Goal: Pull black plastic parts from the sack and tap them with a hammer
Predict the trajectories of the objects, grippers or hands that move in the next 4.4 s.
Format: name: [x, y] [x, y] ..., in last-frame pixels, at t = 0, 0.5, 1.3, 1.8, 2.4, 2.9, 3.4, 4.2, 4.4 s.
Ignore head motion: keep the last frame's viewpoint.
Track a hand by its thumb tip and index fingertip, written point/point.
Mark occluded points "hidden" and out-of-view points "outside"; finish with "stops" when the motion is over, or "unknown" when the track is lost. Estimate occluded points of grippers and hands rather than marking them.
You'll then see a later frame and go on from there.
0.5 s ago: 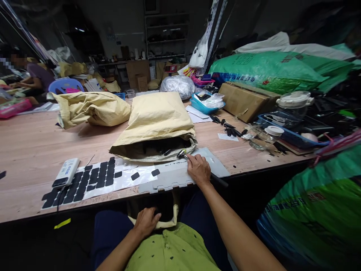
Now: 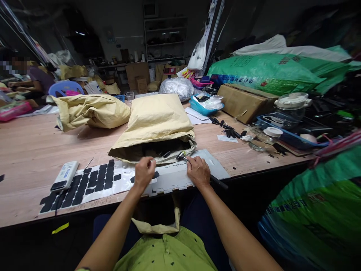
small hammer with black handle: [202, 171] [202, 171] [202, 171] [175, 184] [180, 177] [197, 175] [199, 172] stops
right hand: [189, 163]/[187, 158] [189, 163]/[187, 158] [189, 162]/[187, 157] [171, 177]/[165, 169] [175, 172]/[168, 164] [186, 165]/[181, 158] stops

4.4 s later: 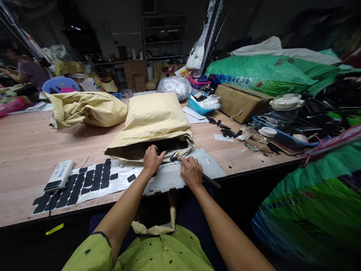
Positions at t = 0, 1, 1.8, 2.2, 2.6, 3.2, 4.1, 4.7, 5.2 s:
small hammer with black handle: [195, 171] [190, 173] [177, 175] [187, 172] [198, 170] stops
black plastic part: [164, 153] [164, 153] [164, 153] [164, 153] [164, 153] [164, 153] [164, 153] [167, 150] [159, 171]
left hand: [163, 153]/[159, 151] [157, 173]/[158, 168] [157, 174]/[158, 169] [157, 173]/[158, 169] [157, 172]/[158, 169] [151, 163]/[155, 172] [166, 167]/[167, 170] [165, 155]/[166, 153] [157, 174]/[159, 170]
right hand: [183, 163]/[179, 157] [181, 163]/[177, 157] [171, 169]/[165, 162] [179, 163]/[174, 157] [186, 160]/[183, 155] stops

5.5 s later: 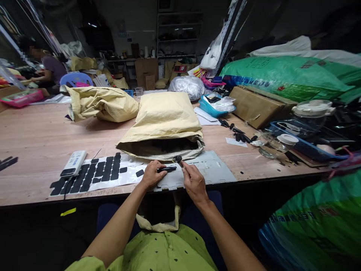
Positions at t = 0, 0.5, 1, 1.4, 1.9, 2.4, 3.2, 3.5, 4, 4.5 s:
small hammer with black handle: [191, 177] [180, 181] [186, 181] [204, 172] [203, 172] [204, 172] [204, 171] [204, 171] [202, 175] [182, 179]
black plastic part: [166, 169] [165, 169] [166, 169] [167, 169] [171, 179] hidden hidden hidden hidden hidden
black plastic part: hidden hidden hidden hidden hidden hidden [174, 150] [166, 165] [166, 169] [165, 169]
left hand: [166, 172]/[167, 167] [166, 171]/[168, 167] [166, 171]/[167, 167] [166, 170]/[167, 168] [168, 180]/[170, 181] [161, 213]/[164, 210] [173, 152]/[172, 151] [166, 167]/[165, 165] [166, 170]/[166, 166] [167, 170]/[167, 166]
right hand: [185, 168]/[180, 160] [178, 175]/[172, 166] [184, 173]/[177, 165] [191, 161]/[188, 157] [191, 163]/[188, 157] [191, 163]/[188, 157] [191, 162]/[188, 157] [191, 162]/[189, 157] [192, 163]/[188, 157] [179, 172]/[174, 165]

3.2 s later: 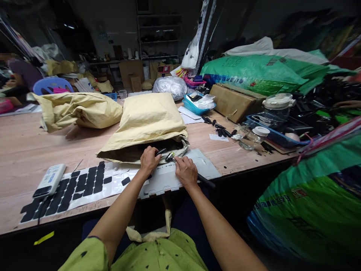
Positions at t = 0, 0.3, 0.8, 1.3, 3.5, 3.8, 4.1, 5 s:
small hammer with black handle: [190, 171] [191, 171] [189, 174] [168, 183] [188, 169] stops
black plastic part: [160, 152] [153, 169] [153, 173] [152, 173] hidden hidden hidden hidden
left hand: [159, 155]/[158, 153] [153, 171]/[152, 169] [154, 174]/[154, 170] [154, 174]/[154, 170] [145, 216]/[143, 223] [160, 217]/[163, 216] [150, 150]/[151, 149] [150, 177]/[150, 173]
right hand: [178, 163]/[175, 158] [178, 163]/[175, 158] [178, 164]/[174, 158] [165, 175]/[160, 168] [175, 161]/[174, 156] stops

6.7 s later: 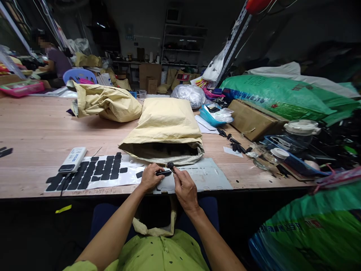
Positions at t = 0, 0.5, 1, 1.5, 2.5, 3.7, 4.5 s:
small hammer with black handle: [181, 182] [181, 183] [184, 182] [196, 177] [198, 175] [198, 175] [195, 178]
black plastic part: [164, 173] [163, 172] [163, 172] [163, 172] [151, 206] hidden hidden
left hand: [163, 175]/[164, 171] [163, 175]/[165, 171] [163, 175]/[164, 171] [163, 175]/[164, 171] [153, 210]/[153, 203] unknown
right hand: [176, 174]/[172, 166] [176, 176]/[171, 167] [180, 175]/[175, 167] [187, 166]/[184, 160] stops

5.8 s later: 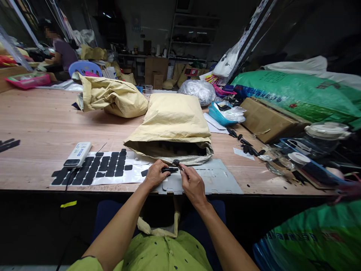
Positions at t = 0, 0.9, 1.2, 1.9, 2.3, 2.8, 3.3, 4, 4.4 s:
small hammer with black handle: [188, 179] [201, 176] [201, 177] [202, 176] [201, 176] [202, 177] [202, 176] [192, 181] [185, 183]
left hand: [168, 172]/[169, 169] [170, 175]/[170, 172] [170, 175]/[170, 172] [172, 175]/[171, 172] [162, 214]/[162, 212] [172, 152]/[174, 154] [164, 148]/[162, 147] [171, 176]/[170, 170] [171, 175]/[168, 172]
right hand: [183, 171]/[179, 163] [190, 166]/[189, 161] [190, 166]/[189, 161] [190, 166]/[189, 161] [190, 166]/[189, 161] [190, 166]/[189, 161] [190, 166]/[189, 160] [186, 173]/[182, 166] [179, 177]/[175, 168]

